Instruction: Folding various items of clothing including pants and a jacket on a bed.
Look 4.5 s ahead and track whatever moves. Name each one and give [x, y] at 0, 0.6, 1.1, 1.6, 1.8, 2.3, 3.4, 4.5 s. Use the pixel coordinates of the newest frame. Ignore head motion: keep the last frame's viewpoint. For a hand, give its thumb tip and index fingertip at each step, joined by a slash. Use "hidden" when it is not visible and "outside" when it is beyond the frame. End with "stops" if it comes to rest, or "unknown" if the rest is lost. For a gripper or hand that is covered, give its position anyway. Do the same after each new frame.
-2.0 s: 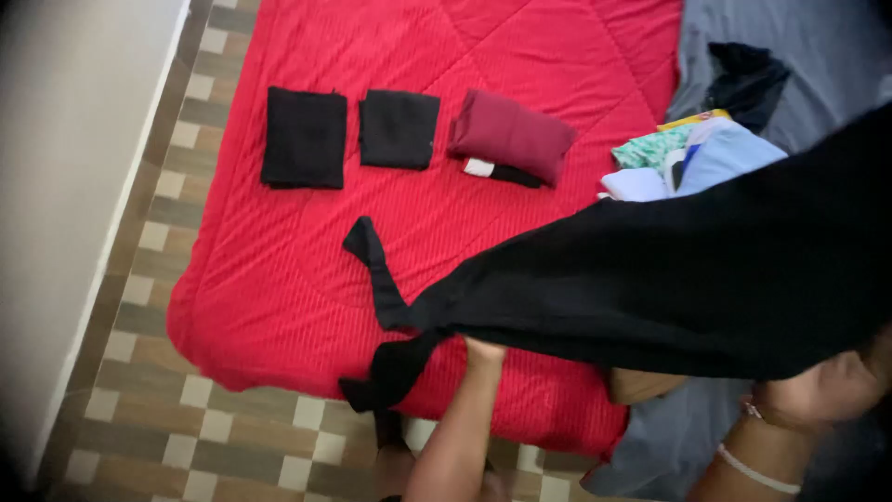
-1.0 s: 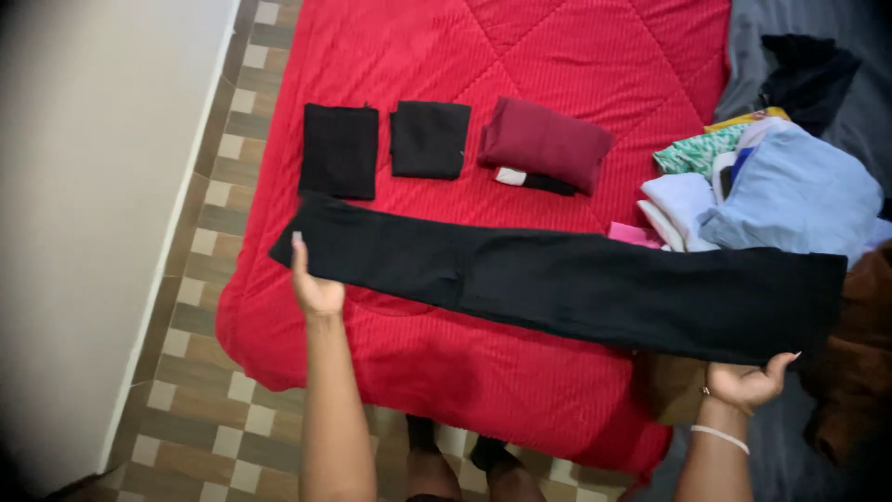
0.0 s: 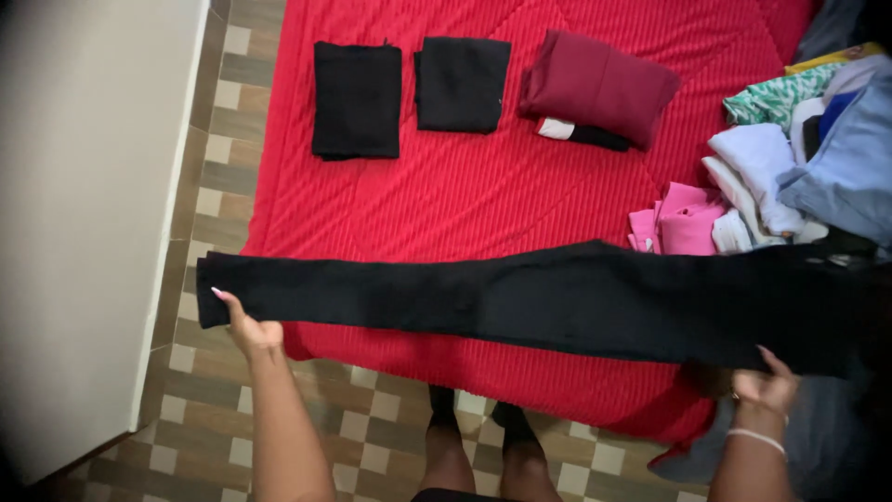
black pants: [557, 297] [590, 302] [604, 305] [614, 304] [612, 303] [513, 295] [548, 301] [579, 295]
left hand: [219, 290]/[231, 270] [522, 355]/[523, 325] [444, 314]/[461, 312] [435, 325]/[454, 318] [438, 320]/[461, 303] [362, 318]/[374, 296] [429, 291]/[427, 291] [582, 315]/[563, 286]
right hand: [776, 350]/[788, 331] [527, 304]/[525, 304] [586, 299]/[583, 294] [656, 306]/[666, 315] [680, 308]/[690, 312] [595, 305]/[600, 313] [510, 286]/[492, 284] [617, 340]/[565, 314]

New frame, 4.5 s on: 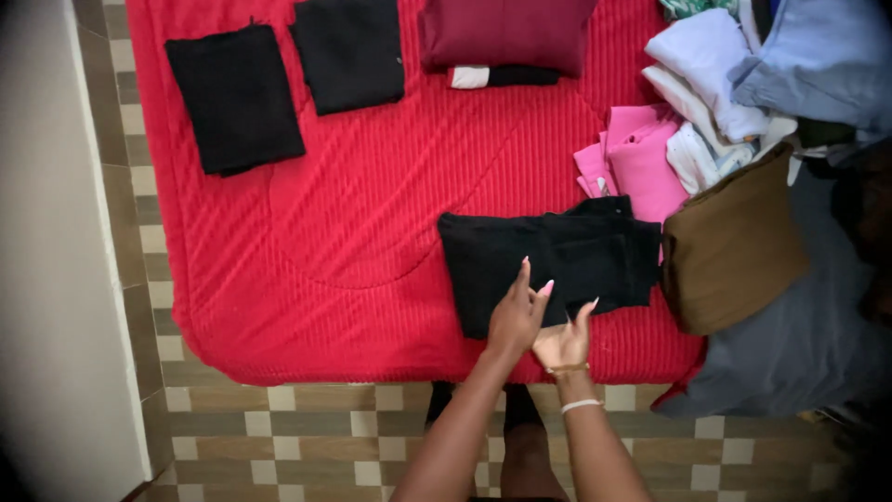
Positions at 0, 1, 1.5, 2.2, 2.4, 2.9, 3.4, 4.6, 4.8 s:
black pants: [544, 265] [516, 287] [536, 274] [551, 279] [552, 279] [458, 304] [455, 309] [439, 307] [439, 311]
left hand: [549, 290]/[524, 260] [532, 328]/[512, 320] [497, 280]/[480, 280] [485, 251]/[493, 248] [505, 251]/[498, 253] [348, 320]/[384, 298] [371, 306]/[365, 296] [346, 345]/[328, 333] [371, 351]/[334, 323]
right hand: [595, 304]/[535, 287] [518, 313]/[511, 293] [619, 305]/[580, 279] [624, 301]/[593, 282] [605, 302]/[593, 286] [434, 382]/[436, 347] [441, 336]/[458, 320] [392, 312]/[376, 307] [389, 314]/[378, 297]

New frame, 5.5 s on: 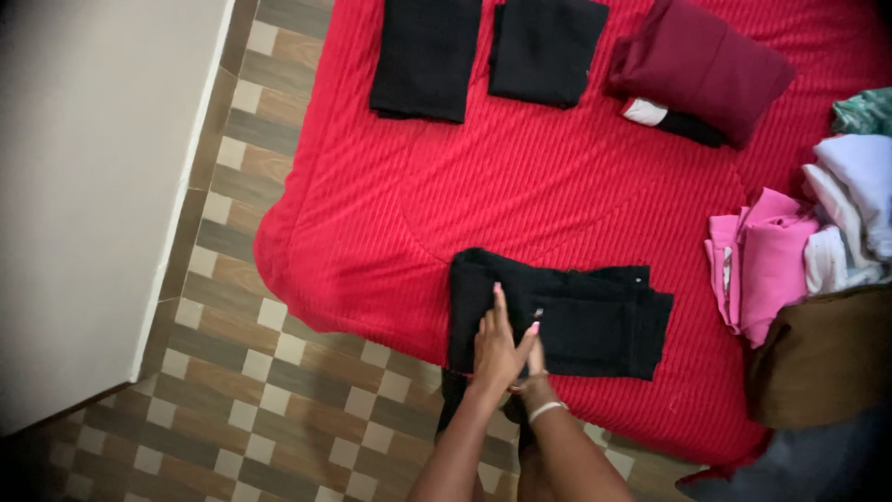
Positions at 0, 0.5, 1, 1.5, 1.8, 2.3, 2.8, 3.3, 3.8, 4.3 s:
black pants: [555, 318] [561, 315] [566, 323] [610, 325] [646, 328] [623, 320] [625, 315] [657, 332] [638, 308] [604, 307]
left hand: [534, 331]/[494, 286] [463, 307]/[427, 299] [476, 321]/[460, 308] [647, 377]/[633, 357] [620, 344]/[611, 328] [549, 310]/[537, 314] [577, 299]/[557, 310] [541, 246]/[566, 250] [592, 303]/[555, 272] [545, 330]/[543, 316]
right hand: [534, 329]/[498, 340] [506, 328]/[535, 321] [525, 333]/[526, 309] [650, 353]/[625, 340] [657, 347]/[648, 335] [596, 316]/[636, 286] [586, 404]/[620, 346] [684, 345]/[673, 327] [652, 323]/[677, 328] [599, 346]/[606, 331]

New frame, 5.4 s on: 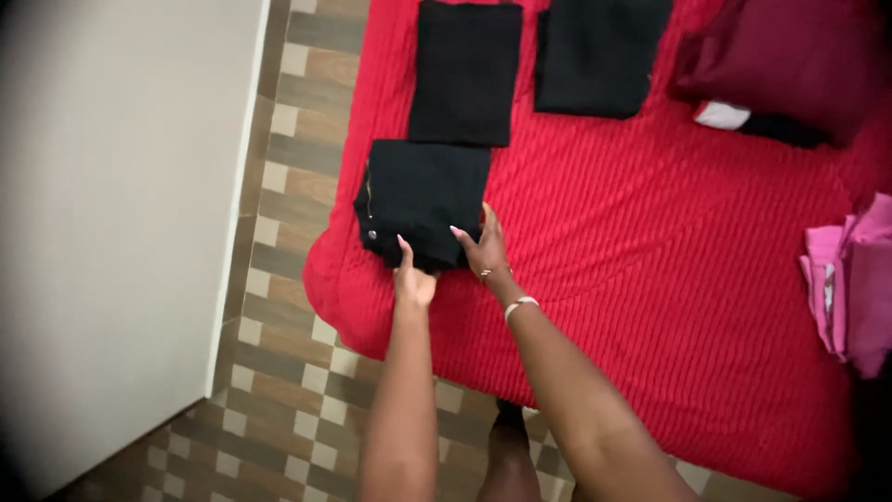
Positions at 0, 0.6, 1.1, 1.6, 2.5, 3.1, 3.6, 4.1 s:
olive-brown buttoned pants: outside outside outside [844, 452] [676, 350] [752, 380] [717, 363] [797, 397]
left hand: [396, 240]/[408, 228] [539, 325]/[536, 317] [763, 406]/[769, 412] [726, 410]/[731, 412] [507, 333]/[491, 316] [501, 336]/[507, 310] [468, 332]/[472, 328] [495, 302]/[490, 278]
right hand: [449, 230]/[481, 199] [539, 346]/[544, 328] [867, 446]/outside [838, 475]/[843, 455] [834, 416]/[792, 393] [891, 453]/outside outside/[854, 427] outside

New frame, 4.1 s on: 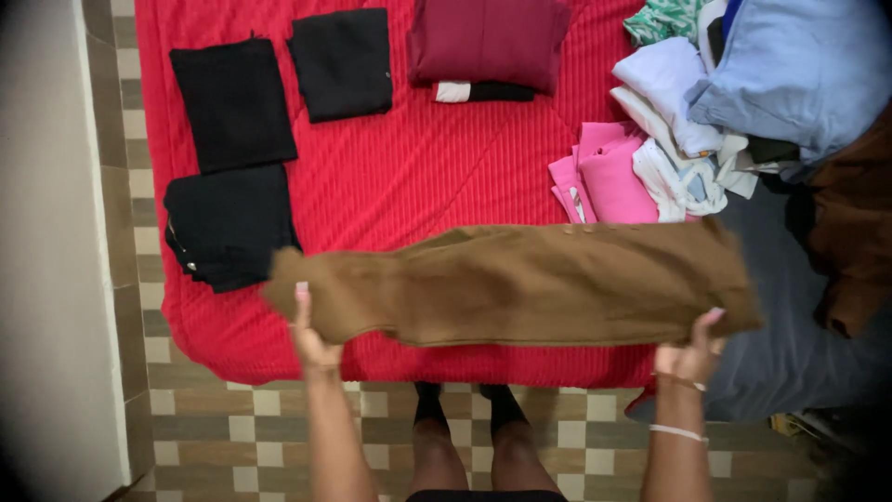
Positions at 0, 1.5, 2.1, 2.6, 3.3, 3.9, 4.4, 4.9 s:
olive-brown buttoned pants: [523, 284] [510, 285] [504, 290] [510, 280] [507, 280] [513, 271] [498, 265] [477, 256]
left hand: [300, 295]/[303, 277] [531, 284]/[518, 265] [530, 258]/[535, 264] [527, 212]/[528, 201] [492, 200]/[486, 190] [365, 295]/[364, 290] [256, 275]/[277, 252] [233, 253]/[214, 237]
right hand: [709, 311]/[719, 295] [561, 226]/[563, 218] [602, 271]/[605, 264] [685, 304]/[698, 301] [710, 309]/[730, 322] [494, 282]/[488, 279] [506, 231]/[500, 231] [523, 221]/[509, 207]

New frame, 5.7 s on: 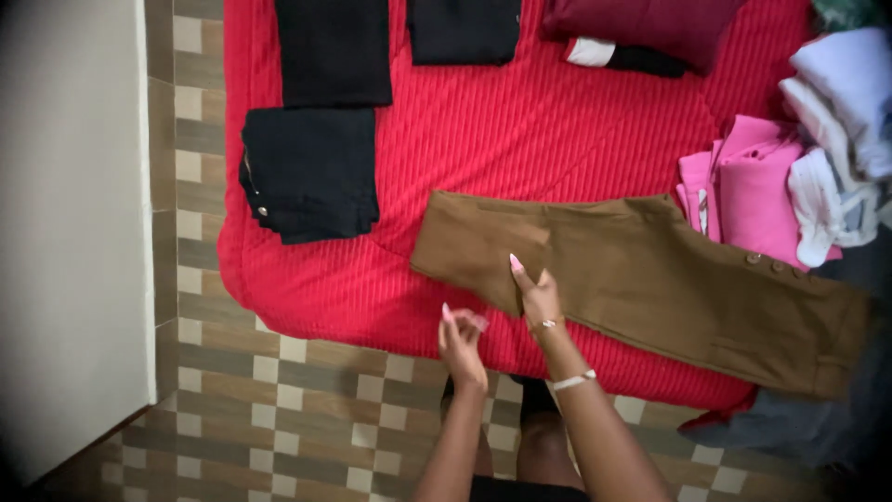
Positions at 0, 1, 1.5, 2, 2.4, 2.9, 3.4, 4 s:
olive-brown buttoned pants: [627, 276] [640, 274] [644, 276] [653, 283] [651, 291] [621, 295] [640, 300] [647, 297]
left hand: [445, 316]/[463, 315] [436, 237]/[450, 215] [444, 247]/[461, 229] [447, 235]/[431, 234] [476, 278]/[467, 265] [464, 304]/[439, 303] [579, 313]/[556, 273] [503, 285]/[478, 280]
right hand: [512, 262]/[510, 253] [553, 283]/[561, 290] [582, 265]/[594, 267] [560, 276]/[582, 249] [565, 274]/[571, 253] [528, 243]/[515, 221] [581, 327]/[538, 313] [606, 307]/[621, 286]

